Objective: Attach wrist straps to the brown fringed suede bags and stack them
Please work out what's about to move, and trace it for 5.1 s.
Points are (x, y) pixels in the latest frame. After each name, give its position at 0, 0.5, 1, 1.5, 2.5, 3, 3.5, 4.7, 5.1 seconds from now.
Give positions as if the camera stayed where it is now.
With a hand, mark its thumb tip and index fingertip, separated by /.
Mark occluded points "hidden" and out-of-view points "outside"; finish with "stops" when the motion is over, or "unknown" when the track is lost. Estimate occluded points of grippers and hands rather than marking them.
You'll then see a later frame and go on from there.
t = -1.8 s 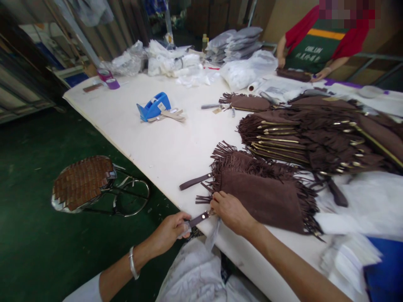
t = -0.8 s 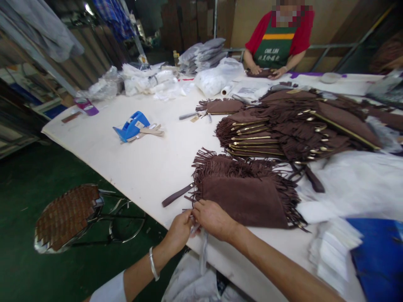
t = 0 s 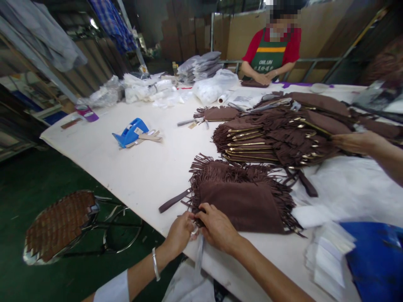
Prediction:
brown wrist strap in clear plastic sleeve: (195, 230) (191, 229) (195, 227) (174, 270) (173, 266) (163, 272) (181, 253) (174, 267) (172, 267)
right hand: (205, 227)/(198, 220) (203, 226)/(197, 222) (201, 228)/(197, 223) (200, 220)/(200, 222) (205, 218)/(202, 220) (187, 241)/(193, 238) (189, 236)/(190, 246) (192, 235)/(190, 241) (192, 236)/(190, 241)

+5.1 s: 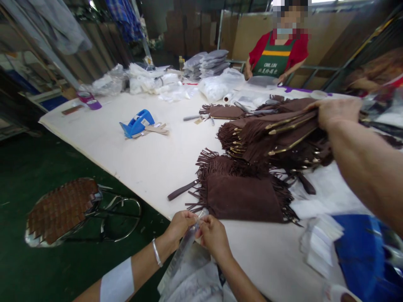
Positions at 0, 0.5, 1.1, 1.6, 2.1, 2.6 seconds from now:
brown wrist strap in clear plastic sleeve: (184, 247) (180, 250) (200, 217) (200, 214) (198, 216) (177, 253)
left hand: (199, 218)/(197, 221) (199, 219)/(200, 219) (199, 221)/(200, 217) (199, 218)/(202, 217) (199, 217)/(198, 212) (202, 227)/(200, 215)
right hand: (202, 222)/(199, 225) (207, 220)/(205, 213) (210, 210)/(205, 209) (210, 209)/(208, 209) (207, 216)/(199, 213) (204, 216)/(201, 217)

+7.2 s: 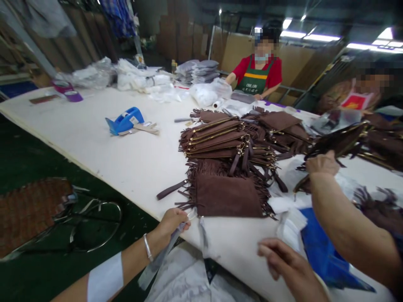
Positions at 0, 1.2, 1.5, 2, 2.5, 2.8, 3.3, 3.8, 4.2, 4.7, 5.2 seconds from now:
brown wrist strap in clear plastic sleeve: (164, 253) (167, 240) (166, 241) (166, 244) (166, 245) (167, 247) (168, 249) (167, 247) stops

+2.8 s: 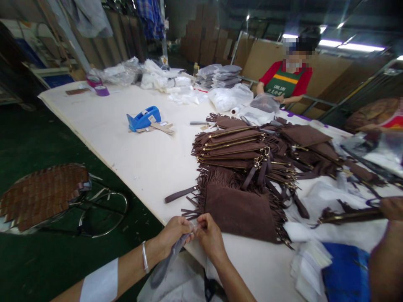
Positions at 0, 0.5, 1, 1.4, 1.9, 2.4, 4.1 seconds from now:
brown wrist strap in clear plastic sleeve: (170, 258) (171, 261) (170, 259) (173, 255) (174, 258) (173, 257) (179, 251)
right hand: (199, 230)/(199, 223) (200, 232)/(200, 232) (194, 234)/(194, 239) (194, 233)/(193, 243) (196, 231)/(195, 240) (197, 231)/(197, 239) (191, 236)/(187, 245)

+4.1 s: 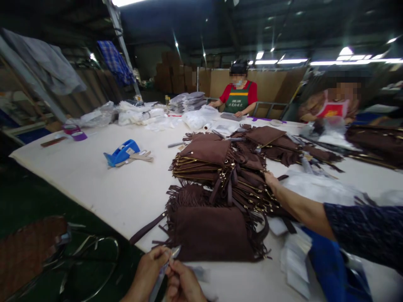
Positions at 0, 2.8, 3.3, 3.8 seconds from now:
brown wrist strap in clear plastic sleeve: (161, 278) hidden hidden outside

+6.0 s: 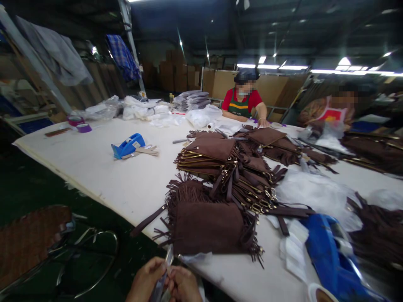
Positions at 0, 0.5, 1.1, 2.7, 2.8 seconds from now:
brown wrist strap in clear plastic sleeve: (162, 280) (164, 281) outside outside outside

